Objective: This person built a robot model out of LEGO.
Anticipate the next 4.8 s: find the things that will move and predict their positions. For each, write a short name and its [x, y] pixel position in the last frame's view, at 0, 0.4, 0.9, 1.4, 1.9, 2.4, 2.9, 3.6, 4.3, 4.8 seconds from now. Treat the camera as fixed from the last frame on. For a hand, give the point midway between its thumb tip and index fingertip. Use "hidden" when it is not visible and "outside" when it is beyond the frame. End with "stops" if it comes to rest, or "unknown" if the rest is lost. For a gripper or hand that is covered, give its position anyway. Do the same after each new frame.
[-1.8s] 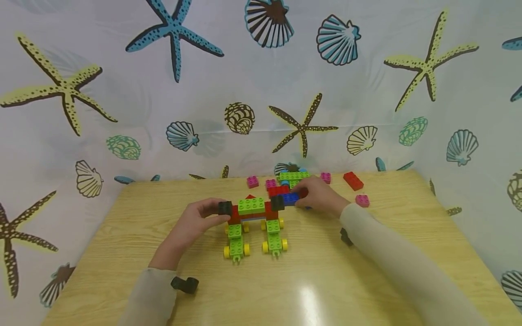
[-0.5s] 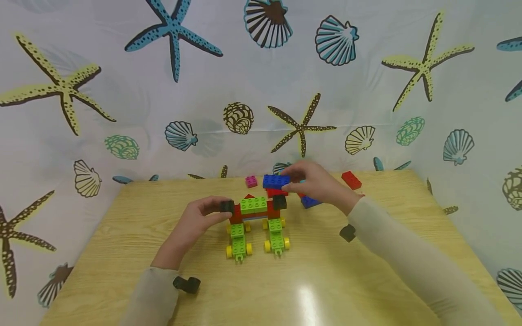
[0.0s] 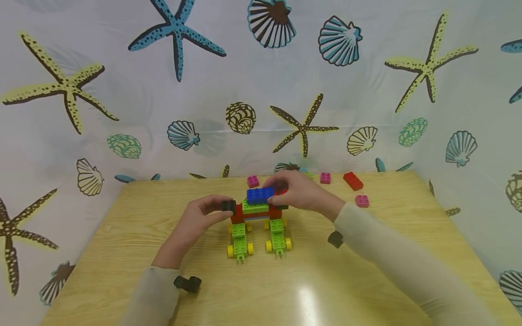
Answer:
right hand: [253, 191] [247, 194] [241, 194] [241, 195] [241, 196] [244, 196] [252, 191] [280, 181] [297, 189] [298, 198]

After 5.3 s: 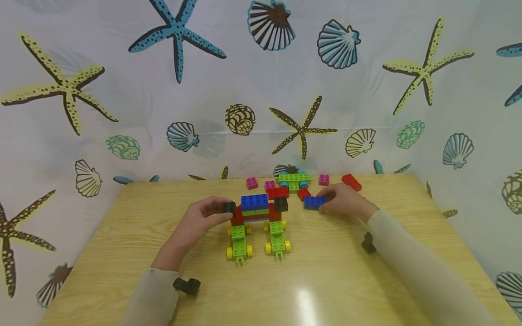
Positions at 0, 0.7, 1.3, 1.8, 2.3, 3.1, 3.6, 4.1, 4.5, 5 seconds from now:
blue 2x4 brick: [315, 203] [314, 192] [300, 184] [275, 186] [256, 194] [254, 196] [254, 197] [255, 197] [253, 196] [259, 197]
right hand: [298, 199] [298, 191] [287, 184] [264, 183] [247, 190] [238, 191] [238, 193] [233, 194] [227, 198] [234, 197]

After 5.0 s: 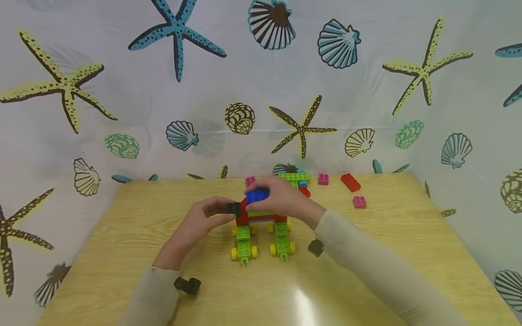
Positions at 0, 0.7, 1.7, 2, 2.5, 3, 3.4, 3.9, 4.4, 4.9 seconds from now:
LEGO robot model with green wheeled feet: [262, 225] [289, 227] [305, 229] [305, 229] [304, 229] stops
blue 2x4 brick: [259, 197] [288, 197] [306, 200] [307, 201] [306, 200] [302, 201] stops
left hand: [225, 204] [229, 207] [267, 205] [267, 206] [265, 206] [262, 206] stops
right hand: [234, 196] [260, 198] [279, 197] [293, 195] [304, 189] [329, 173] [331, 176] stops

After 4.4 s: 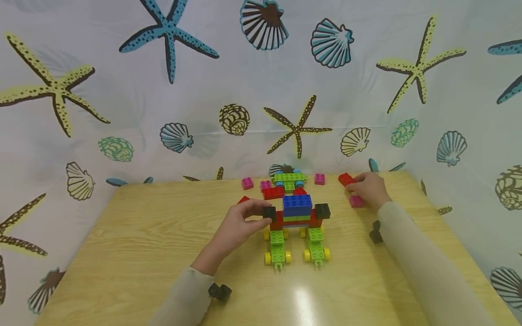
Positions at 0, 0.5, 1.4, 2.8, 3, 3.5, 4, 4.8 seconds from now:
red 2x4 brick: [347, 181] [347, 179] [327, 186] [313, 195] stops
right hand: [328, 183] [328, 179] [309, 185] [297, 192] stops

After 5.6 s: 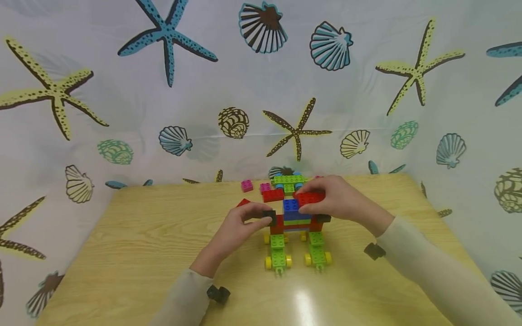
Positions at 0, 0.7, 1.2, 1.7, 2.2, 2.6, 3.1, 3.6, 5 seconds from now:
LEGO robot model with green wheeled feet: [298, 232] [306, 235] [312, 237] stops
blue 2x4 brick: [297, 216] [305, 221] [311, 223] stops
blue 2x4 brick: [294, 206] [304, 211] [310, 213] [310, 212] [311, 212] [311, 212] [311, 212] [311, 212] [311, 217]
red 2x4 brick: [311, 198] [321, 203] [328, 205] stops
red 2x4 brick: [243, 203] [243, 203] [243, 203] [243, 203] [245, 211] [243, 210] [244, 209] [245, 197] [317, 208]
left hand: [257, 208] [256, 190] [257, 185] [240, 192] [230, 200] [229, 205] [227, 205] [228, 193] [276, 199]
right hand: [281, 198] [292, 204] [298, 206] stops

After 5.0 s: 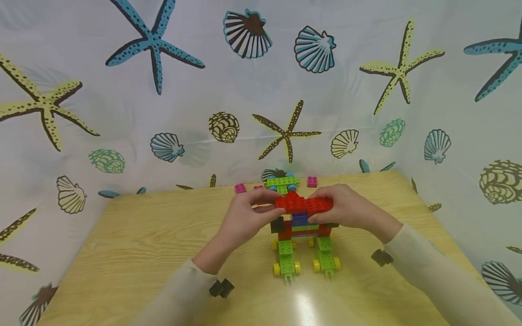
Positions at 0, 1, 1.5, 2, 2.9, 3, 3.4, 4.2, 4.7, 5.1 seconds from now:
LEGO robot model with green wheeled feet: [305, 235] [305, 237] [306, 236] [306, 235] [299, 234] [294, 233] [263, 232] [223, 226] stops
blue 2x4 brick: [304, 223] [305, 224] [306, 224] [306, 223] [299, 222] [293, 222] [262, 220] [221, 214] stops
blue 2x4 brick: [303, 217] [304, 219] [304, 219] [306, 218] [300, 217] [294, 216] [263, 214] [221, 208] stops
red 2x4 brick: [320, 205] [320, 205] [321, 206] [321, 205] [314, 203] [308, 202] [274, 199] [231, 194] stops
red 2x4 brick: [291, 206] [292, 208] [291, 208] [292, 208] [285, 207] [279, 206] [246, 204] [202, 199] [198, 201] [198, 201]
left hand: [268, 200] [269, 205] [269, 206] [275, 204] [276, 205] [270, 204] [240, 202] [203, 195] [199, 197] [198, 197]
right hand: [289, 208] [286, 201] [286, 204] [298, 199] [296, 202] [291, 201] [261, 198] [222, 194] [247, 184] [252, 190]

